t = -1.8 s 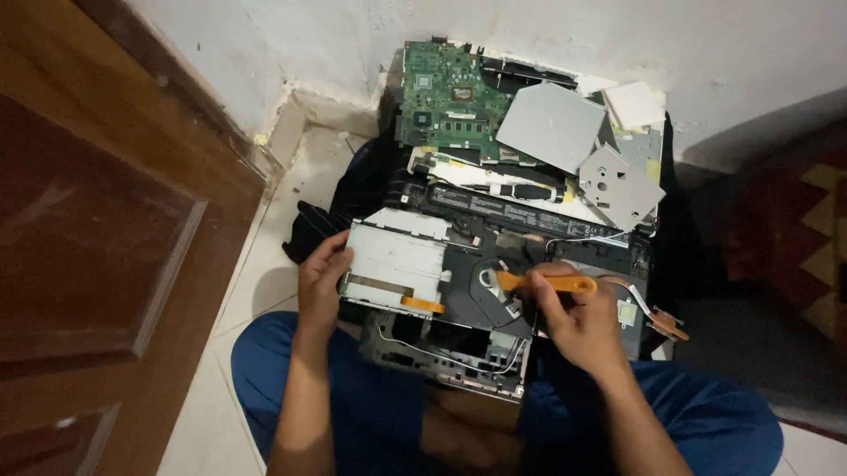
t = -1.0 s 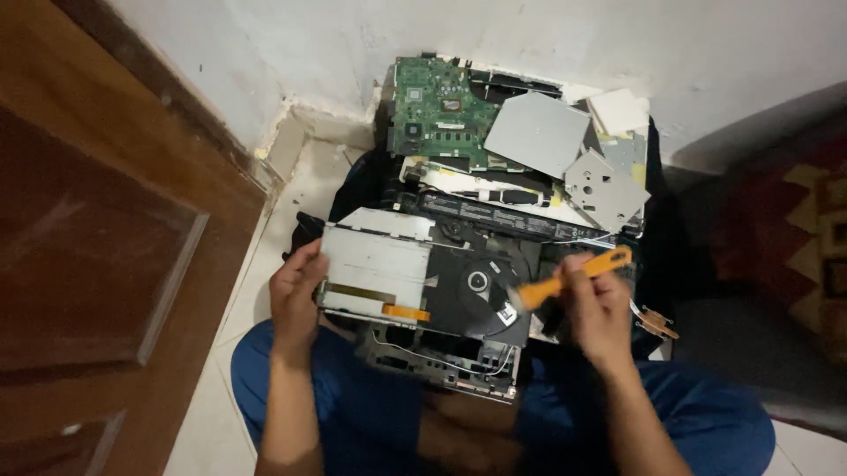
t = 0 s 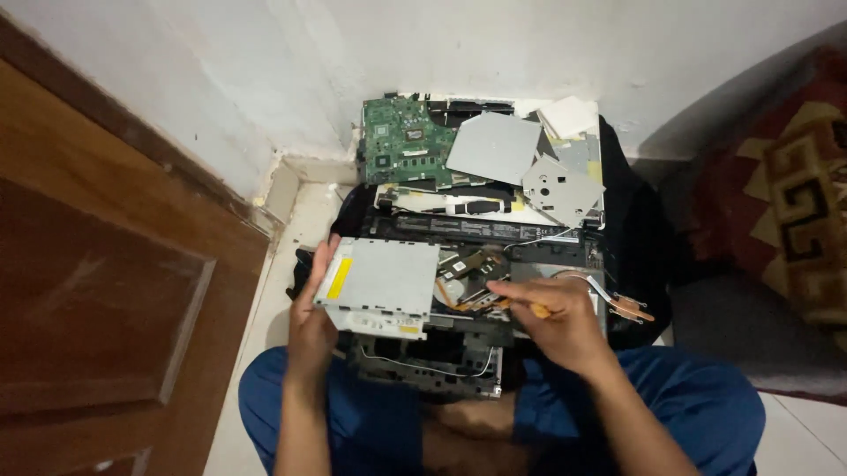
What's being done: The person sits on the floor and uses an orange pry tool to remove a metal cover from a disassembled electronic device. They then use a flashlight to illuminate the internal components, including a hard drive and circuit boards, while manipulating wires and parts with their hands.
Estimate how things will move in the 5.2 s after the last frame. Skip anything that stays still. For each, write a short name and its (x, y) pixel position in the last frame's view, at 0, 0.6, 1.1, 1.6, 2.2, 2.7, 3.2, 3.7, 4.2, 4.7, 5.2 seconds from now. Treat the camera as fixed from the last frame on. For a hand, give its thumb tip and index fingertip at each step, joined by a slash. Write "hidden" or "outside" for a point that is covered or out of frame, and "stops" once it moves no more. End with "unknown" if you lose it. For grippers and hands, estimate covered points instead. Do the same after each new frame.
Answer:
silver optical disc drive with open tray: (417, 287) (408, 289) (404, 286) (395, 285) (391, 284) (396, 284) stops
small orange brush: (532, 308) (519, 294) (502, 300) (505, 260) (464, 270) (462, 262) (456, 269) (469, 271) (478, 265) (504, 259) (516, 264)
left hand: (336, 289)/(320, 247) (318, 303)/(323, 267) (329, 284)/(323, 258) (292, 252)/(297, 237) (338, 273)/(335, 253) (334, 274)/(334, 266) (334, 273)/(335, 268) (334, 274)/(339, 278) (329, 263)/(347, 284) stops
right hand: (514, 304)/(495, 286) (510, 310)/(485, 292) (492, 304)/(486, 287) (492, 247)/(481, 262) (459, 281)/(450, 270) (463, 275)/(455, 259) (456, 285)/(444, 272) (476, 280)/(464, 275) (492, 269)/(475, 269) (520, 254)/(503, 249) (529, 257)/(518, 256)

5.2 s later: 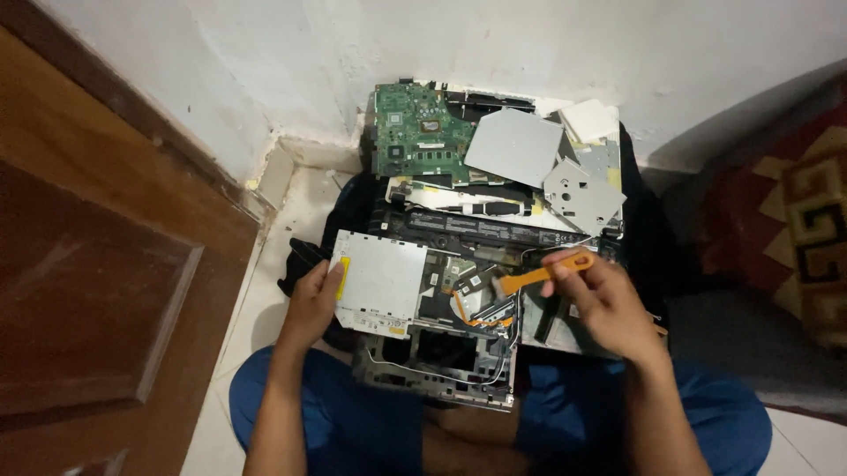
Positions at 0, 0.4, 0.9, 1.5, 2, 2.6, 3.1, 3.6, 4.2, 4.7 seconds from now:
silver optical disc drive with open tray: (422, 287) (423, 286) (422, 285) (420, 283) (419, 283) (420, 283) (418, 283) (418, 283) (412, 284) (405, 282)
small orange brush: (543, 274) (551, 266) (542, 270) (517, 268) (531, 265) (527, 279) (531, 291) (543, 281) (525, 281) (469, 289)
right hand: (558, 267)/(545, 265) (562, 263)/(549, 262) (560, 255)/(546, 258) (532, 262)/(518, 261) (548, 259)/(537, 256) (535, 273)/(527, 269) (541, 277)/(533, 273) (548, 273)/(542, 271) (536, 274)/(530, 269) (475, 278)/(472, 273)

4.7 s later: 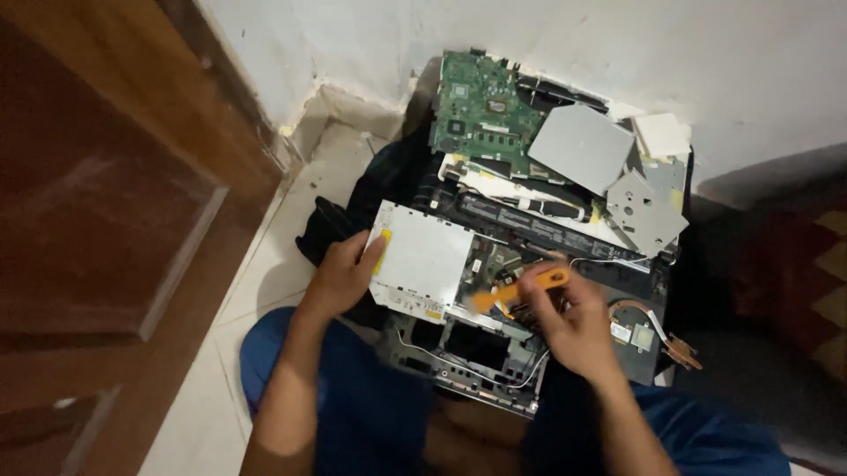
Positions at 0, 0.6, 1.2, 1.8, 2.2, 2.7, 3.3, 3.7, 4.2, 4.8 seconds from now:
small orange brush: (517, 290) (530, 285) (561, 245) (577, 263) (575, 278) (569, 312) (594, 303) (615, 287) (613, 281) (596, 288)
right hand: (526, 280)/(524, 274) (540, 282)/(538, 276) (573, 242)/(569, 236) (580, 261)/(577, 258) (574, 282)/(569, 275) (576, 308)/(569, 294) (602, 302)/(594, 296) (620, 286)/(613, 280) (617, 274)/(613, 271) (613, 275)/(609, 274)

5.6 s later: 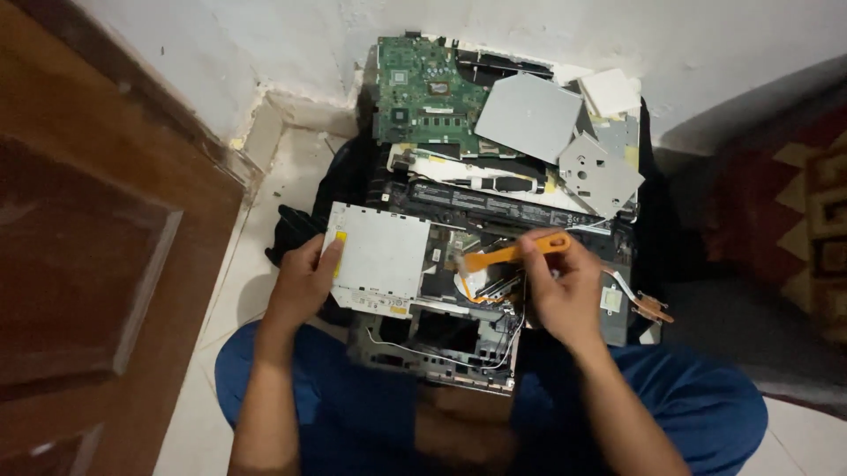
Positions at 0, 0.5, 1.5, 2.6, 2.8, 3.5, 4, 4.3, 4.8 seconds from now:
small orange brush: (511, 253) (506, 234) (505, 241) (537, 238) (609, 226) (461, 315) (471, 234) (478, 218) (469, 217)
left hand: (340, 238)/(347, 270) (339, 240)/(343, 270) (342, 240)/(346, 274) (341, 238)/(345, 275) (342, 240)/(348, 274) (357, 277)/(359, 264) (446, 249)/(455, 242) (474, 216)/(464, 193) (494, 189)/(494, 172)
right hand: (514, 246)/(509, 245) (509, 236)/(503, 232) (511, 240)/(504, 236) (546, 245)/(542, 238) (624, 224)/(639, 212) (492, 320)/(493, 319) (570, 285)/(574, 253) (598, 277)/(604, 244) (622, 271)/(631, 237)

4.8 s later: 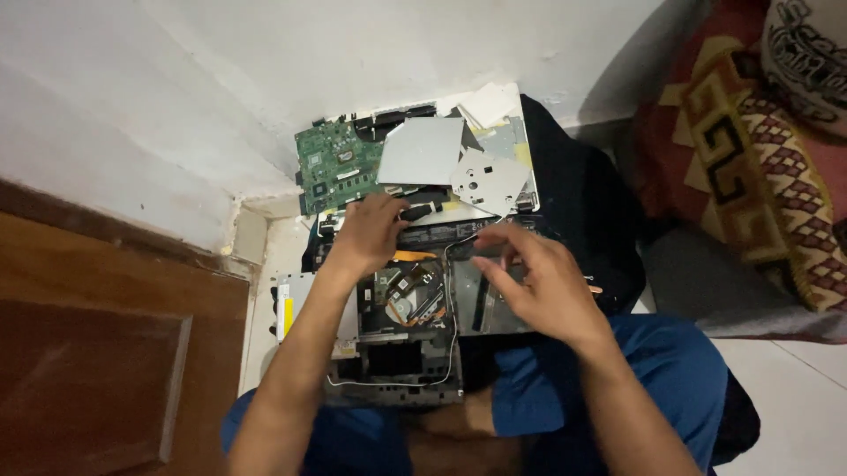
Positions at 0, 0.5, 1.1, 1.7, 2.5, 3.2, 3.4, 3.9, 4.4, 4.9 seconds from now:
black and white screwdriver: (413, 213) (480, 256) (466, 276) (429, 293) (431, 297) (436, 292) (444, 292) (457, 289) (458, 297) (449, 299)
left hand: (407, 223)/(406, 208) (463, 268)/(475, 241) (416, 320)/(405, 283) (419, 320)/(406, 289) (417, 328)/(417, 320) (427, 321)/(413, 321) (426, 319)/(414, 324) (416, 321)/(413, 323) (415, 324)/(415, 323) (414, 326)/(418, 312)
right hand: (482, 267)/(475, 235) (485, 241)/(478, 239) (479, 249)/(468, 261) (428, 282)/(428, 283) (434, 284)/(436, 285) (439, 279)/(442, 282) (444, 281)/(443, 282) (455, 278)/(452, 278) (460, 278)/(455, 280) (450, 282)/(453, 286)

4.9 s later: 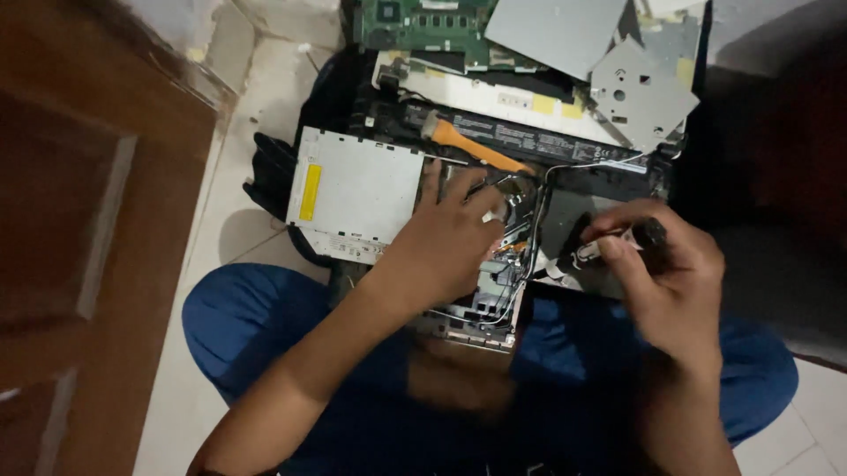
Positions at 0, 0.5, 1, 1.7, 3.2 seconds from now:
black and white screwdriver: (592, 251) (569, 278) (614, 321) (620, 336) (644, 362)
left hand: (480, 253)/(489, 238) (461, 248)/(482, 242) (478, 226)/(484, 228) (490, 227)/(487, 235) (497, 239)/(497, 234)
right hand: (607, 230)/(596, 234) (571, 317)/(563, 270) (647, 372)/(633, 314) (656, 404)/(635, 338) (687, 395)/(646, 345)

